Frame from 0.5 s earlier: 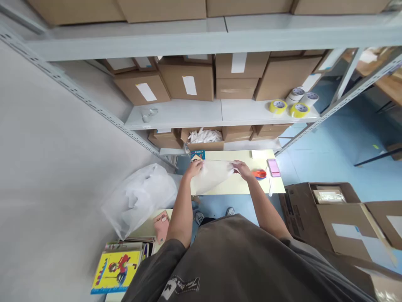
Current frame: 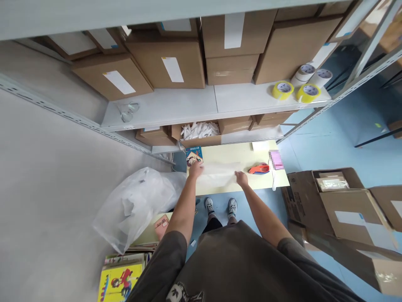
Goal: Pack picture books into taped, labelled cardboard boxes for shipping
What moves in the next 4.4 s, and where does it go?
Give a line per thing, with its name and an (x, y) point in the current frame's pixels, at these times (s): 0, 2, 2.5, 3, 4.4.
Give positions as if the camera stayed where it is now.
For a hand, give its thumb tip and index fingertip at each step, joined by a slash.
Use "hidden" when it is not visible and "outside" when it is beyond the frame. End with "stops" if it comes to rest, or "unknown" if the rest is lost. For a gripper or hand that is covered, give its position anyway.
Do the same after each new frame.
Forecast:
blue picture book: (194, 156) (193, 159) (187, 159) (204, 171) (210, 174)
clear bubble wrap sheet: (218, 175) (225, 178) stops
left hand: (203, 167)/(204, 165) (190, 163)/(189, 161) unknown
right hand: (236, 171)/(235, 176) (201, 163)/(201, 157) (193, 162)/(196, 156) (208, 170)/(209, 169) (210, 177)/(211, 175)

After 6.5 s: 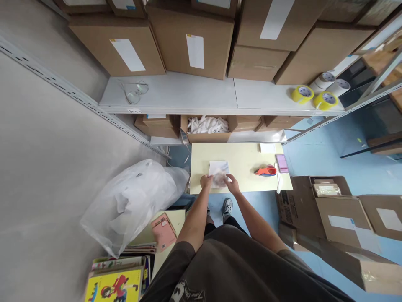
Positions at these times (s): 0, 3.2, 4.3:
blue picture book: (219, 173) (199, 156) (205, 158)
clear bubble wrap sheet: (219, 171) (200, 155) (205, 155)
left hand: (213, 176)/(212, 179) (194, 163)/(191, 157) (168, 216)/(157, 210)
right hand: (223, 179)/(225, 176) (206, 157)/(210, 154) (186, 186)/(179, 175)

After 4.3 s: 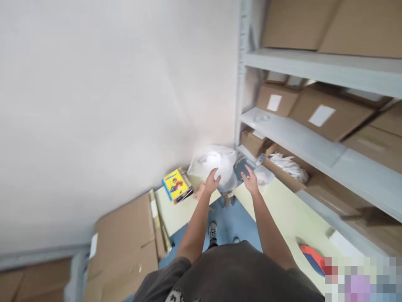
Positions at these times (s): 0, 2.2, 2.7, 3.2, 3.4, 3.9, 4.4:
cardboard box with white label: (122, 247) (96, 276) (83, 287) (65, 301) (62, 299) (144, 264) (242, 224)
left hand: (220, 175)/(219, 168) outside unknown

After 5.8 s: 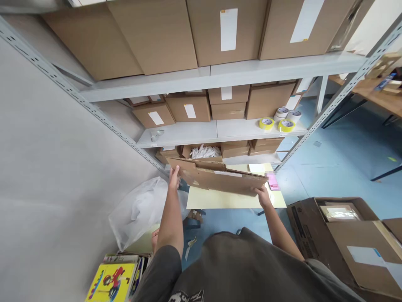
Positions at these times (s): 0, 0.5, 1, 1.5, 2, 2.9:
cardboard box with white label: (217, 178) (208, 182) (211, 185) (207, 183) (208, 184) (209, 186)
left hand: (179, 165)/(178, 164) (181, 186)/(179, 182) (185, 182)/(184, 178) (186, 180)/(182, 173) (187, 177)/(184, 172) (190, 181)/(189, 177)
right hand: (251, 187)/(251, 185) (237, 184)/(237, 179) unknown

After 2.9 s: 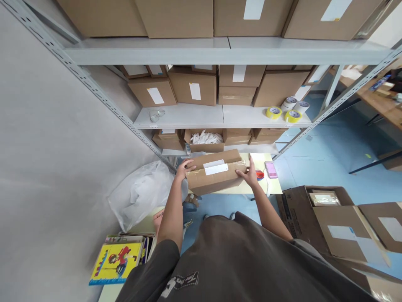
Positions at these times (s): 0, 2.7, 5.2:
cardboard box with white label: (215, 172) (216, 167) (238, 176)
orange and blue tape dispenser: (259, 174) (254, 173) (260, 165)
left hand: (196, 166)/(194, 162) (200, 162)/(193, 154) (223, 169)/(214, 160)
right hand: (237, 170)/(248, 157) (258, 177)/(256, 172) (261, 165)/(258, 167)

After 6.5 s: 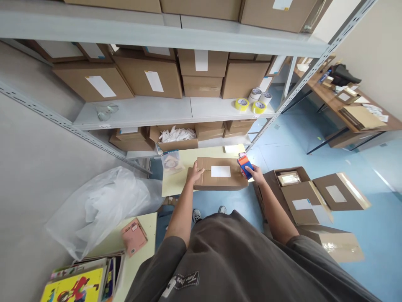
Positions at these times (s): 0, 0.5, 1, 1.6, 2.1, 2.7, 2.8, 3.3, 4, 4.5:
orange and blue tape dispenser: (246, 166) (229, 167) (228, 168) (223, 169) (217, 167) (215, 167) (214, 167) (225, 167) (266, 174) (254, 167)
left hand: (206, 168)/(196, 160) (207, 167)/(197, 159) (216, 172)/(211, 166) (199, 167)/(199, 169) (193, 169)/(195, 170) (193, 172)/(192, 174) (192, 170)/(191, 170) (198, 167)/(197, 168) stops
right hand: (245, 166)/(246, 170) (229, 167)/(231, 170) (228, 169)/(232, 171) (220, 170)/(229, 170) (212, 169)/(220, 169) (209, 169)/(217, 168) (209, 169)/(217, 168) (222, 169)/(228, 168) (261, 175)/(267, 173) (252, 169)/(255, 173)

